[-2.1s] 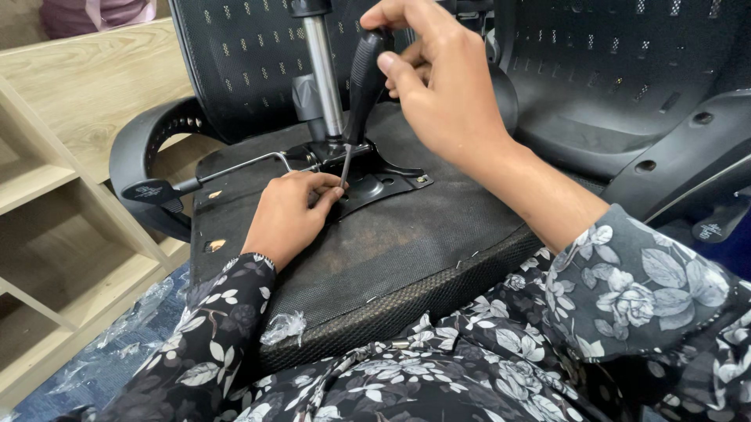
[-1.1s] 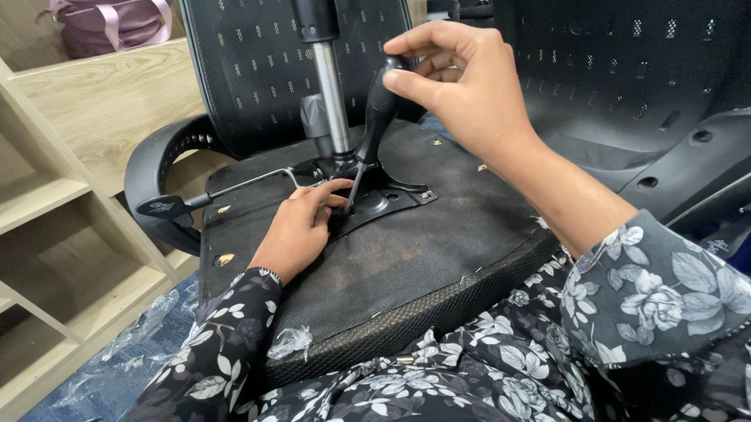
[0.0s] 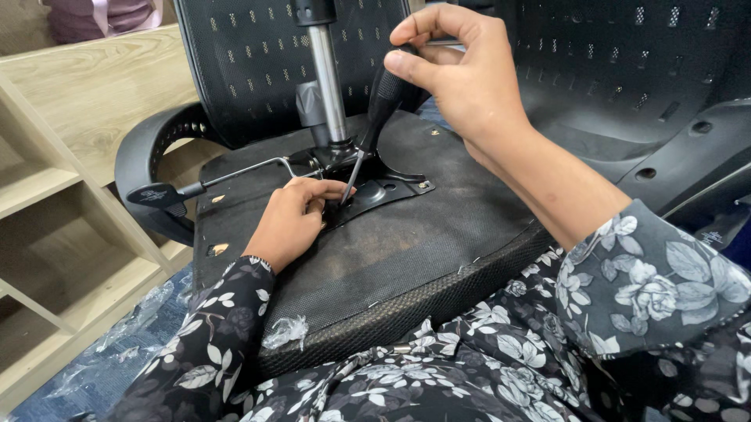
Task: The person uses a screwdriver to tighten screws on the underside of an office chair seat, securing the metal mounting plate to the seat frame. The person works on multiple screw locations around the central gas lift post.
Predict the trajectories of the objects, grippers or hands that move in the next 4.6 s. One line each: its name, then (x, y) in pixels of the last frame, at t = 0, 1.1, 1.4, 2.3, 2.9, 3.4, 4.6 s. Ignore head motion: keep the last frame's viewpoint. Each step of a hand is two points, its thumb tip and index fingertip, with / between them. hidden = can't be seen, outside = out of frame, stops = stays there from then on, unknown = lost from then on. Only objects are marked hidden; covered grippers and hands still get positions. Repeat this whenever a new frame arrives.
black-handled flathead screwdriver: (374, 127) (362, 123) (367, 126) (368, 136) (399, 186) (415, 185) (391, 129)
left hand: (318, 199)/(347, 185) (317, 203)/(343, 189) (340, 203)/(342, 187) (342, 204)/(341, 193) (347, 210)/(354, 192) (349, 208)/(354, 195) (342, 205)/(346, 190)
right hand: (390, 64)/(395, 39) (382, 74)/(353, 40) (378, 73)/(371, 66) (368, 101)/(367, 96) (445, 216)/(398, 202) (476, 199)/(453, 177) (400, 97)/(408, 84)

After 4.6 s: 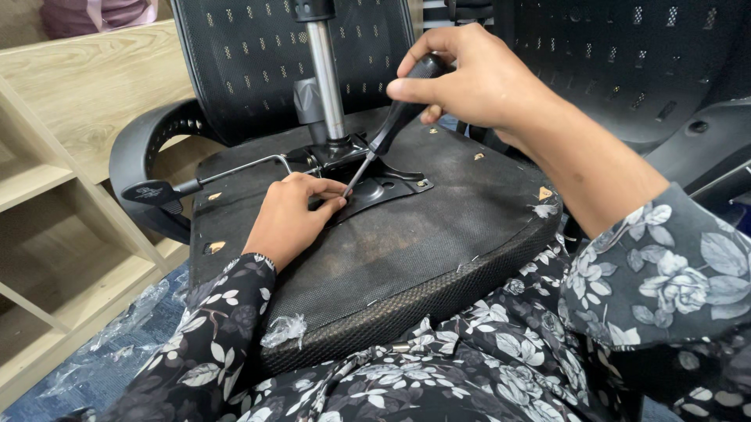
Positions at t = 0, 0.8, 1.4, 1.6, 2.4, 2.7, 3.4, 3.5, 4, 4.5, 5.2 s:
black-handled flathead screwdriver: (391, 127) (381, 124) (364, 121) (350, 123) (367, 121) (371, 121) (354, 122) (350, 120) (368, 123) (371, 126) (375, 121)
left hand: (341, 202)/(345, 188) (340, 204)/(343, 188) (340, 204)/(339, 193) (340, 205)/(336, 201) (343, 204)/(344, 194) (342, 204)/(342, 194) (343, 204)/(332, 201) (341, 204)/(335, 201) (337, 201)/(345, 196) (344, 204)/(338, 196) (344, 203)/(339, 198)
right hand: (400, 94)/(407, 81) (407, 86)/(386, 37) (369, 91)/(351, 44) (358, 95)/(337, 43) (377, 71)/(358, 46) (380, 74)/(382, 46) (364, 67)/(355, 20) (369, 67)/(350, 31) (369, 65)/(392, 40) (404, 84)/(377, 46) (393, 86)/(378, 42)

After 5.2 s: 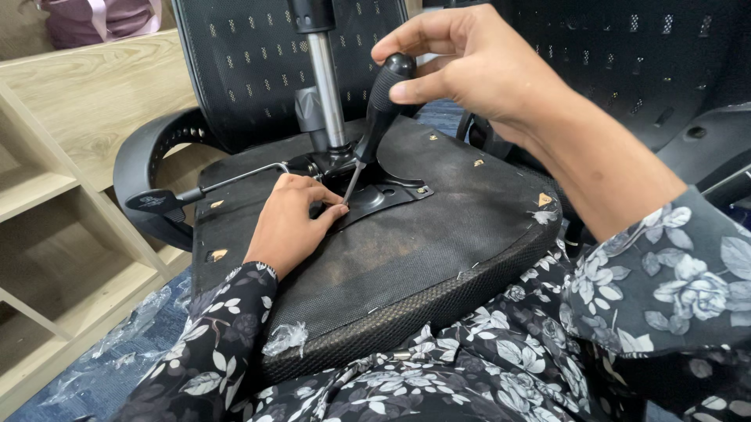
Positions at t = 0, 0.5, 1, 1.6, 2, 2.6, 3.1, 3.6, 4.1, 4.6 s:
black-handled flathead screwdriver: (374, 130) (363, 133) (385, 134) (397, 146) (379, 135) (392, 148) (397, 141) (393, 141) (387, 138) (382, 141)
right hand: (393, 96)/(378, 53) (389, 107)/(364, 69) (417, 101)/(387, 75) (396, 125)/(395, 123) (390, 129)/(397, 118) (415, 160)/(387, 139) (411, 133)/(397, 115) (397, 107)/(395, 110) (393, 113)/(396, 89) (378, 132)/(384, 96)

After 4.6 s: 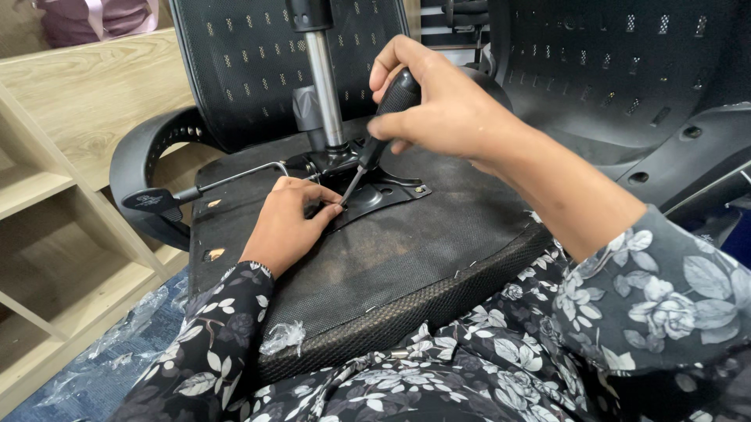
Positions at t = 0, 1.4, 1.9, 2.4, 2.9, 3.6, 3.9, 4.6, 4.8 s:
black-handled flathead screwdriver: (378, 140) (400, 152) (394, 138) (335, 123) (317, 130) (321, 127) (322, 128) (328, 127) (318, 124)
left hand: (338, 209)/(338, 202) (310, 205)/(325, 193) (333, 215)/(346, 198) (337, 202)/(349, 187) (342, 202)/(346, 200) (344, 210)/(344, 201) stops
right hand: (374, 131)/(379, 94) (433, 158)/(419, 133) (403, 103)/(420, 65) (331, 77)/(325, 25) (290, 69)/(294, 31) (316, 106)/(312, 85) (322, 117)/(324, 100) (337, 120)/(331, 102) (322, 129)/(318, 121)

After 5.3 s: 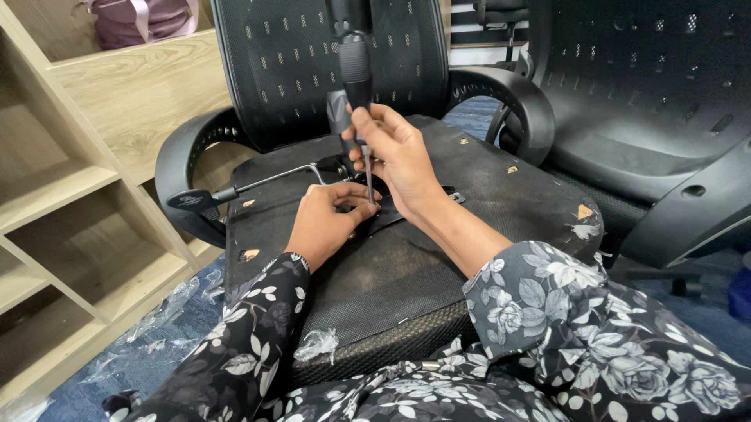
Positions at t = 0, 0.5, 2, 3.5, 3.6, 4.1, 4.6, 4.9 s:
right hand: (362, 117)/(350, 116) (361, 112)/(347, 116) (362, 120)/(355, 102) (347, 130)/(343, 116) (356, 128)/(355, 108) (352, 124)/(347, 115) (368, 111)/(352, 111) (358, 123)/(349, 114)

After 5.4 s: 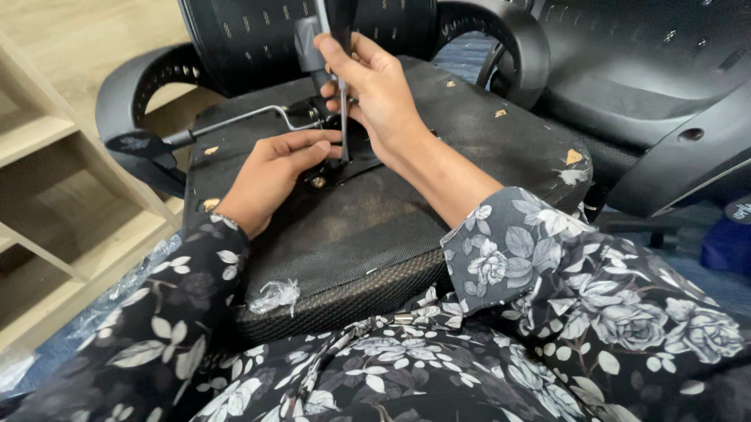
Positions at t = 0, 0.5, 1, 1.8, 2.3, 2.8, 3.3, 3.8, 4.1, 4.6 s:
black-handled flathead screwdriver: (341, 56) (321, 62) (326, 77) (318, 99) (338, 85) (339, 69) (362, 34) (289, 47) (288, 83) (272, 99)
black office chair with upturned seat: (347, 117) (347, 117) (347, 117) (360, 103) (356, 105) (326, 98) (306, 84) stops
left hand: (324, 147)/(341, 138) (310, 215)/(324, 211) (291, 265)/(286, 262) (296, 264)/(291, 263) (319, 255)/(312, 250) (363, 240)/(351, 236) (400, 213)/(403, 207) (343, 166)/(353, 156) (332, 172)/(326, 170) (308, 178)/(310, 170)
right hand: (326, 44)/(315, 47) (329, 27)/(311, 33) (343, 61)/(307, 52) (333, 78)/(294, 75) (355, 63)/(324, 60) (354, 50)/(329, 52) (370, 8)/(343, 18) (276, 3)/(260, 44) (290, 47)/(270, 85) (272, 62)/(256, 109)

